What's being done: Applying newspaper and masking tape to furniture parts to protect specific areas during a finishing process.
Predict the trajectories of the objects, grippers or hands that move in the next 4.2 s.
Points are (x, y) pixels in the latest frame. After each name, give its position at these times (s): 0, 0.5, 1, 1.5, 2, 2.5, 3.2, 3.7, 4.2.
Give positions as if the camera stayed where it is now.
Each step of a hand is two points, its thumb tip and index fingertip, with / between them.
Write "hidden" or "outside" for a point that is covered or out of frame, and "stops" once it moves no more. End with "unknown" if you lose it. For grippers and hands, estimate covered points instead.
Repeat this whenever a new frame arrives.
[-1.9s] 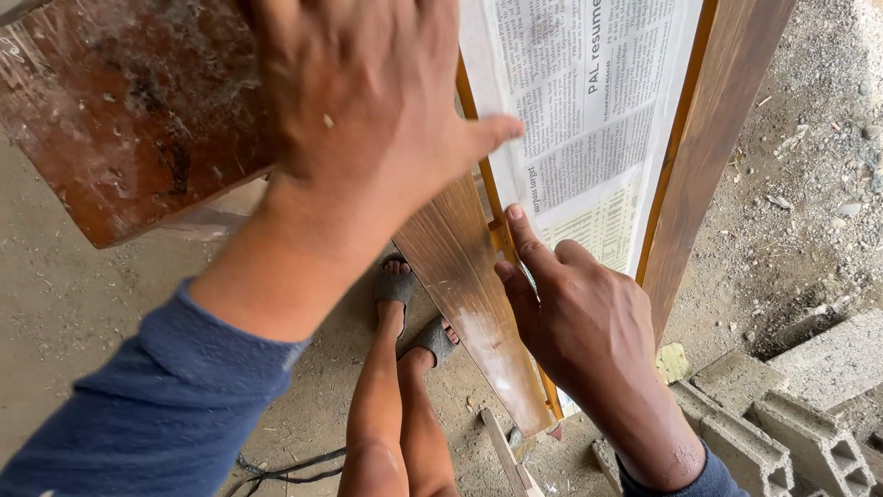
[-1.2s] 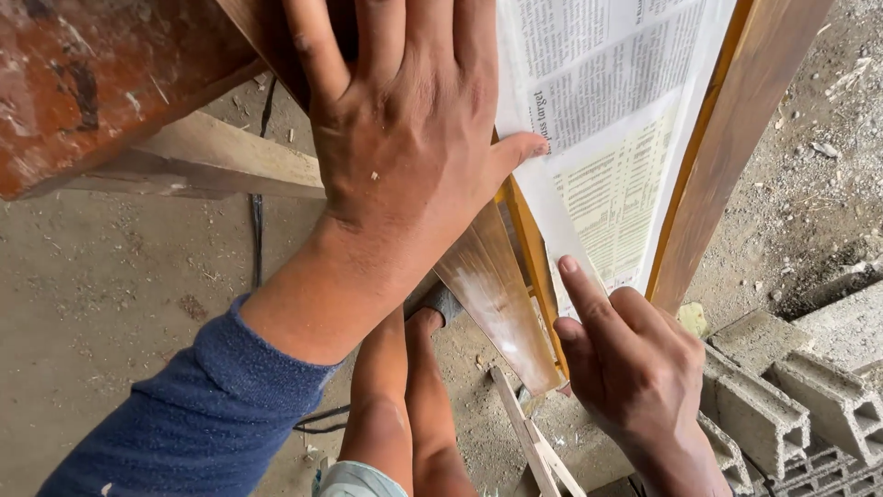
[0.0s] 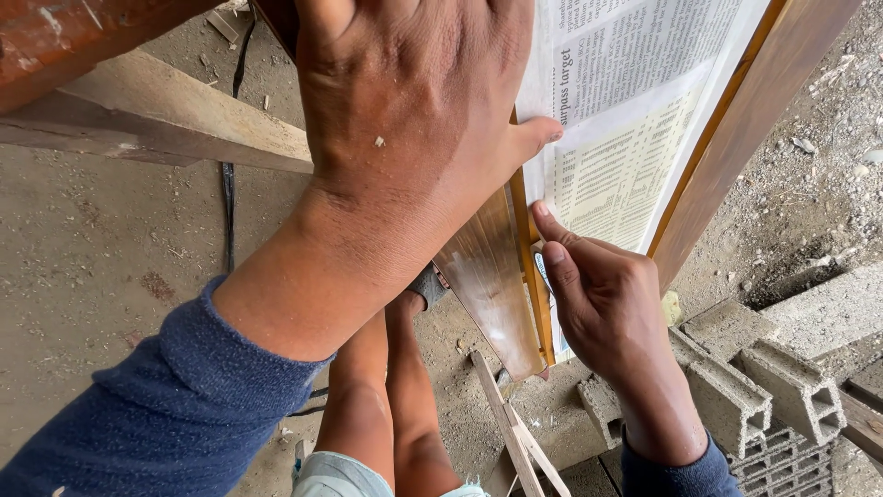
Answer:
roll of masking tape: (542, 271) (584, 332) (519, 309) (510, 340) (546, 374) (537, 365) hidden hidden hidden
left hand: (527, 119)/outside (534, 185)/(543, 18) (508, 239)/(478, 230) (463, 228)/(498, 202) (463, 298)/(492, 224) (441, 323)/(470, 274) (510, 245)/(528, 241) stops
right hand: (549, 243)/(543, 212) (549, 302)/(610, 243) (482, 342)/(557, 350) (505, 344)/(525, 298) (538, 364)/(573, 321) (542, 353)/(556, 310) (500, 331)/(507, 273) (511, 325)/(514, 271) (533, 339)/(535, 286)

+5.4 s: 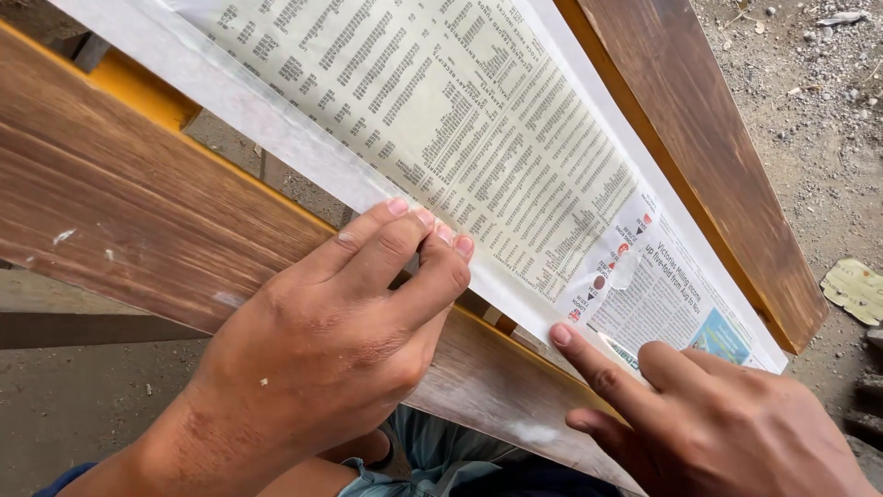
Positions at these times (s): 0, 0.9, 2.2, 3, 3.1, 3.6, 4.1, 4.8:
roll of masking tape: (625, 358) (628, 351) (656, 416) (694, 430) (709, 428) (698, 442) (663, 384) (666, 390)
left hand: (434, 307)/(436, 245) (469, 325)/(459, 273) (491, 374)/(485, 324) (537, 398)/(540, 339) (545, 401)/(530, 334) (588, 436)/(568, 422) (530, 358)/(550, 307) (544, 369)/(549, 318)
right hand: (597, 428)/(566, 335) (570, 426)/(551, 330) (660, 453)/(632, 380) (680, 447)/(620, 363) (691, 436)/(637, 362) (667, 449)/(609, 361) (630, 442)/(587, 351) (635, 451)/(593, 357)

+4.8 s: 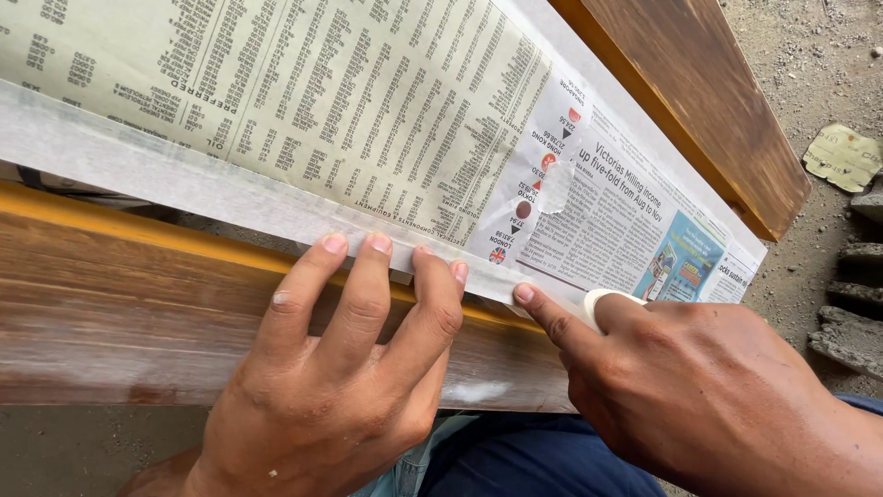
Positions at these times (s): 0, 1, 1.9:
roll of masking tape: (615, 309) (647, 392) (647, 392)
left hand: (439, 322)/(437, 264) (472, 381)/(495, 289) (495, 448)/(483, 445)
right hand: (591, 380)/(540, 288) (879, 367)/(670, 222) outside

